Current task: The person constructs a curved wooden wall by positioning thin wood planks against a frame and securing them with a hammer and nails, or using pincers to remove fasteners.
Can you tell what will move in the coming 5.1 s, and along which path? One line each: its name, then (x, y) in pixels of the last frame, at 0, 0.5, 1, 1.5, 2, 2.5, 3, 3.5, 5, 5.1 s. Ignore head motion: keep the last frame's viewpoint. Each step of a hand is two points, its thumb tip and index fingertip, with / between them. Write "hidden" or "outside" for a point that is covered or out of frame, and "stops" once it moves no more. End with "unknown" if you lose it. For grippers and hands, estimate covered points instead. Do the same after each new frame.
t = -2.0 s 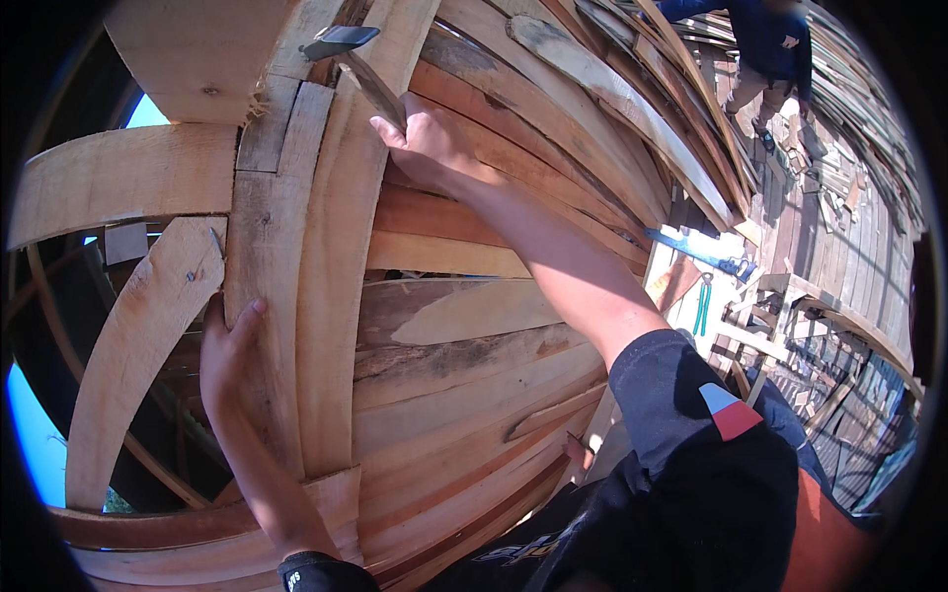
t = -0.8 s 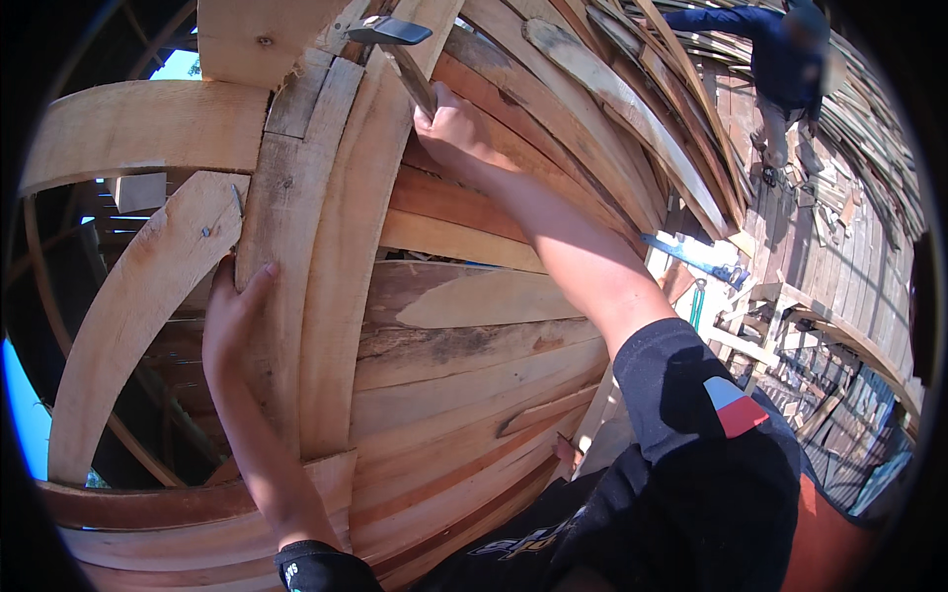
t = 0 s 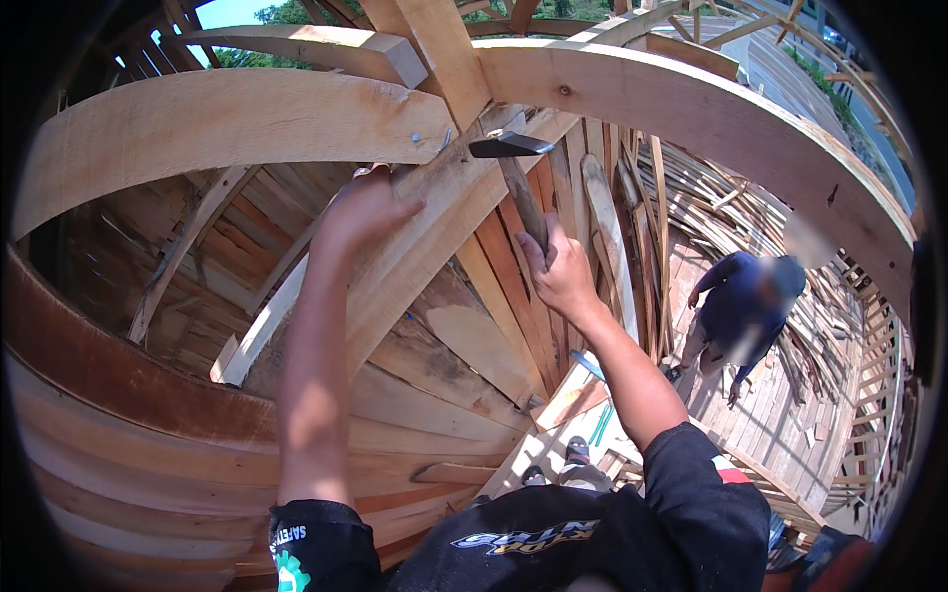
hammer with wooden handle: (518, 185) (503, 207) (522, 181) (541, 135) (530, 181) (519, 217) (557, 202) (528, 197) (618, 255) (504, 216)
left hand: (416, 205)/(386, 167) (418, 206)/(387, 172) (419, 201)/(391, 178) (417, 204)/(389, 185) (422, 205)/(392, 173) (414, 210)/(382, 178) (408, 212)/(380, 177) (412, 208)/(383, 170) (403, 215)/(370, 180) (407, 208)/(374, 173)
right hand: (521, 239)/(539, 238) (530, 244)/(549, 238) (542, 224)/(559, 213) (542, 200)/(558, 190) (538, 220)/(554, 209) (525, 252)/(542, 242) (522, 242)/(533, 223) (527, 225)/(537, 224) (524, 240)/(525, 246) (491, 244)/(497, 242)

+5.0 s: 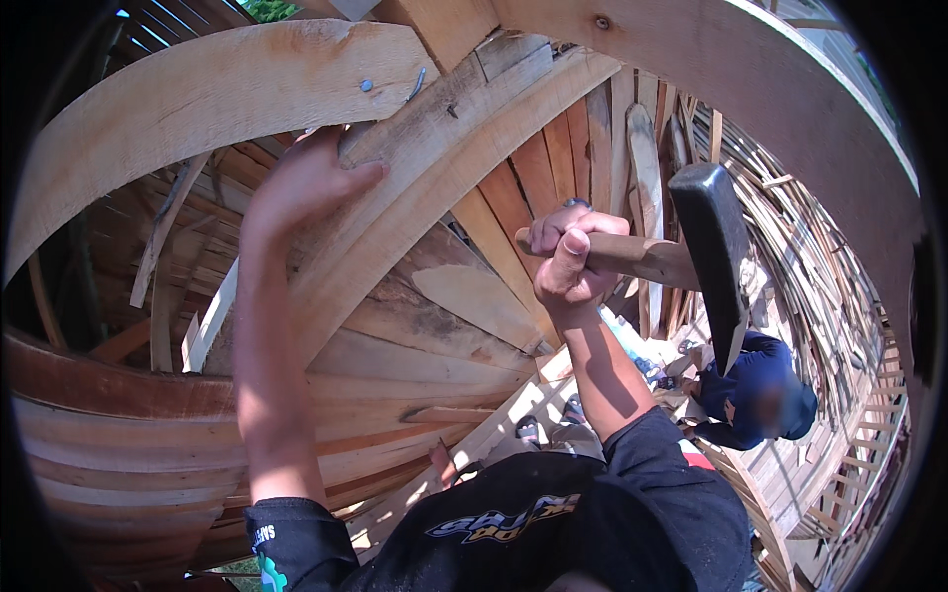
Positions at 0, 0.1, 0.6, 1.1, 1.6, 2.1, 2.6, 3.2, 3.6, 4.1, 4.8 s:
hammer with wooden handle: (659, 260) (526, 171) (498, 183) (499, 167) (500, 168) (504, 169) (601, 433) (596, 464) (571, 487) (563, 512) (572, 478)
left hand: (386, 165)/(355, 116) (391, 156)/(362, 107) (385, 159)/(354, 115) (387, 163)/(358, 115) (386, 120)/(351, 104) (391, 120)/(359, 110) (453, 424)/(447, 391) (425, 442)/(423, 454) (423, 439)/(421, 446) (424, 434)/(422, 438) (417, 422)/(415, 423)
right hand: (540, 214)/(543, 218) (502, 204)/(512, 200) (484, 206)/(495, 215) (479, 195)/(497, 198) (484, 195)/(494, 208) (486, 210)/(498, 219) (595, 448)/(602, 452) (584, 482)/(590, 485) (561, 498)/(564, 505) (545, 528)/(549, 528) (559, 488)/(563, 488)

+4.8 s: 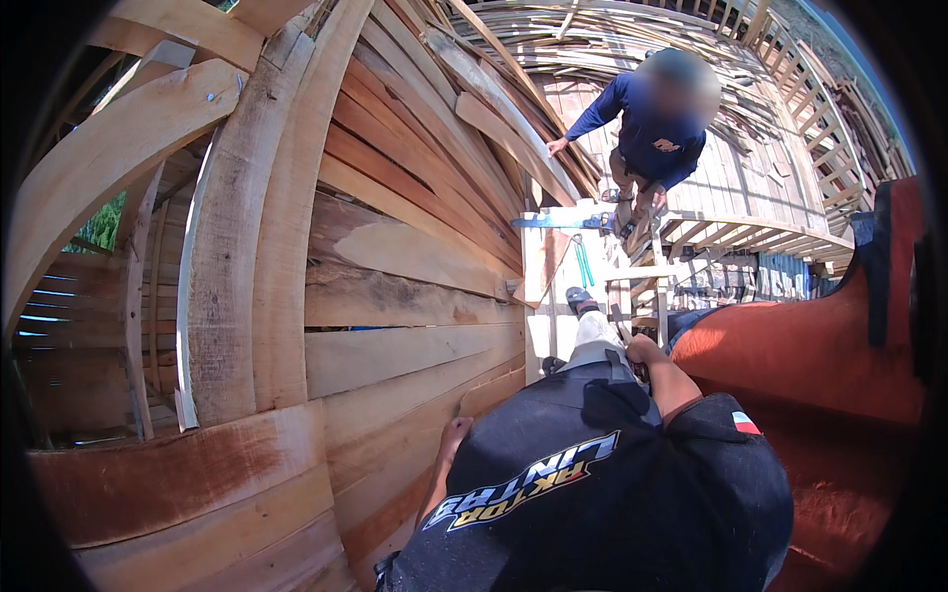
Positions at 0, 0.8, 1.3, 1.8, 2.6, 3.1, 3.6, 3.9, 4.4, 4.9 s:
hammer with wooden handle: (627, 334) (635, 341) (636, 338) (641, 324) (621, 317) stops
left hand: (470, 418)/(471, 422) (467, 319)/(464, 313) (404, 242)/(386, 238) (486, 339)/(479, 337) (485, 376)/(483, 377) (488, 410)/(485, 409) (485, 390)/(483, 390) (487, 392)/(486, 394) stops
right hand: (627, 351)/(630, 350) (641, 364)/(644, 364) (642, 367)/(643, 365) (645, 351)/(648, 352) (631, 331)/(634, 334) (628, 334)/(632, 338) (626, 343)/(628, 345) (633, 346)/(631, 345) (631, 339)/(633, 339) (636, 352)/(632, 345)

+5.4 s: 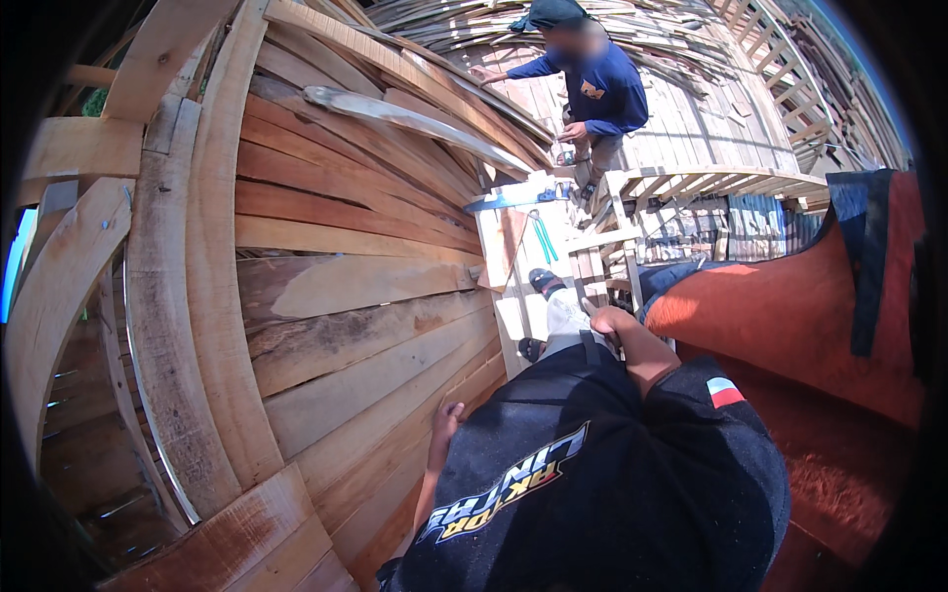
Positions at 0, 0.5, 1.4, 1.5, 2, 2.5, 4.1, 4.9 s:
left hand: (462, 404)/(461, 405) (461, 405)/(459, 406) (461, 401)/(460, 401) (461, 401)/(460, 401) (463, 398)/(462, 397) (451, 373)/(436, 357) (350, 175)/(347, 171) (336, 197)/(334, 201)
right hand: (606, 335)/(601, 329) (596, 330)/(596, 332) (595, 328)/(600, 328) (597, 329)/(599, 329) (598, 329)/(600, 331) (597, 339)/(600, 338) (374, 204)/(371, 179) (502, 234)/(497, 228)

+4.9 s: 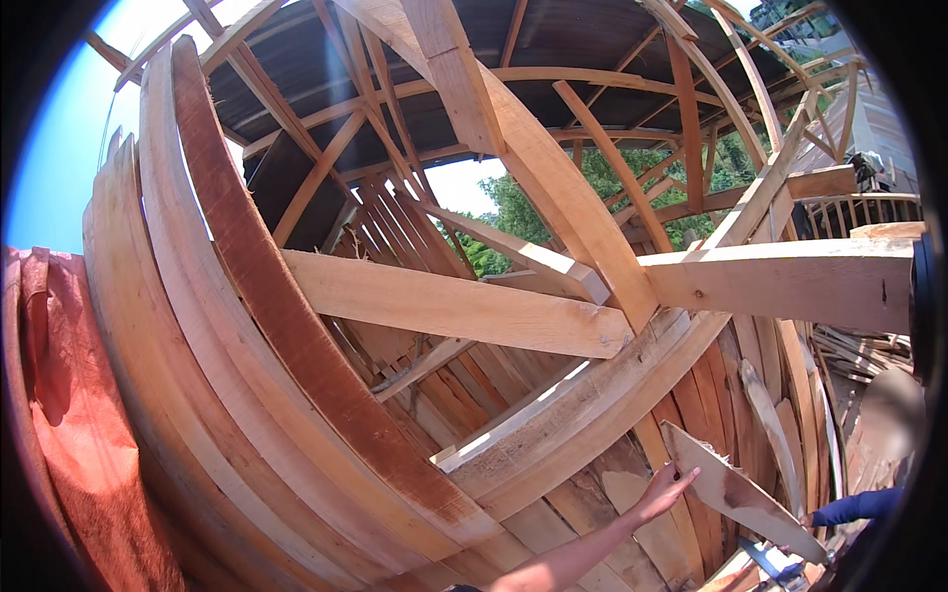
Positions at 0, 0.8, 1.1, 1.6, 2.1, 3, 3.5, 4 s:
left hand: (696, 466)/(692, 463) (647, 446)/(630, 411) (482, 477)/(450, 447) (418, 452)/(376, 435) (402, 445)/(353, 429) unknown
right hand: (729, 576)/(733, 570) outside outside outside outside unknown

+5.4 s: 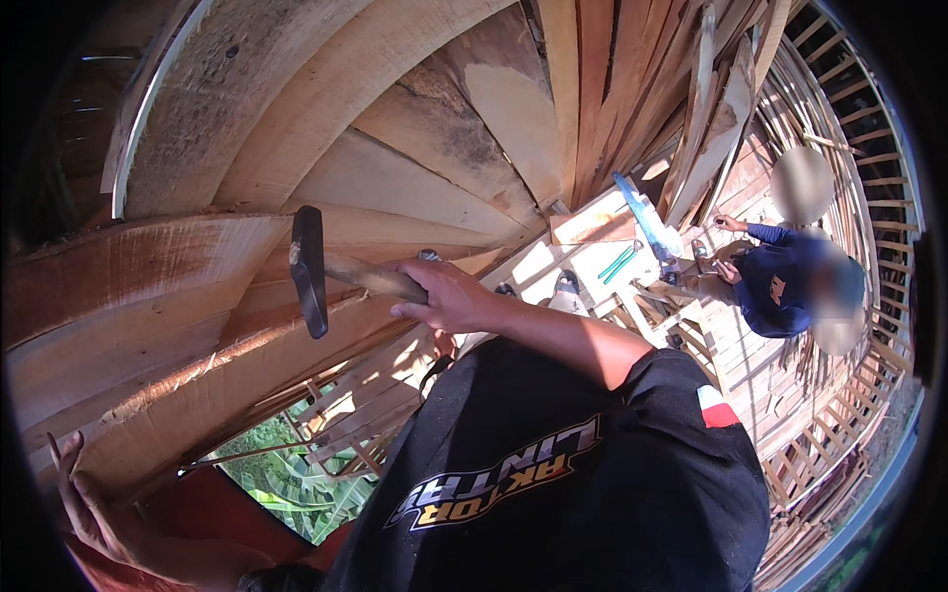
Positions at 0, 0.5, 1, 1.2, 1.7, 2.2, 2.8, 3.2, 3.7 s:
hammer with wooden handle: (355, 274) (345, 206) hidden hidden hidden hidden (480, 111) (513, 38) outside
long light-orange wooden plank: (244, 377) (158, 299) (137, 111) hidden hidden hidden hidden hidden hidden
right hand: (396, 309)/(389, 268) (328, 300)/(340, 259) (112, 216)/(149, 162) unknown

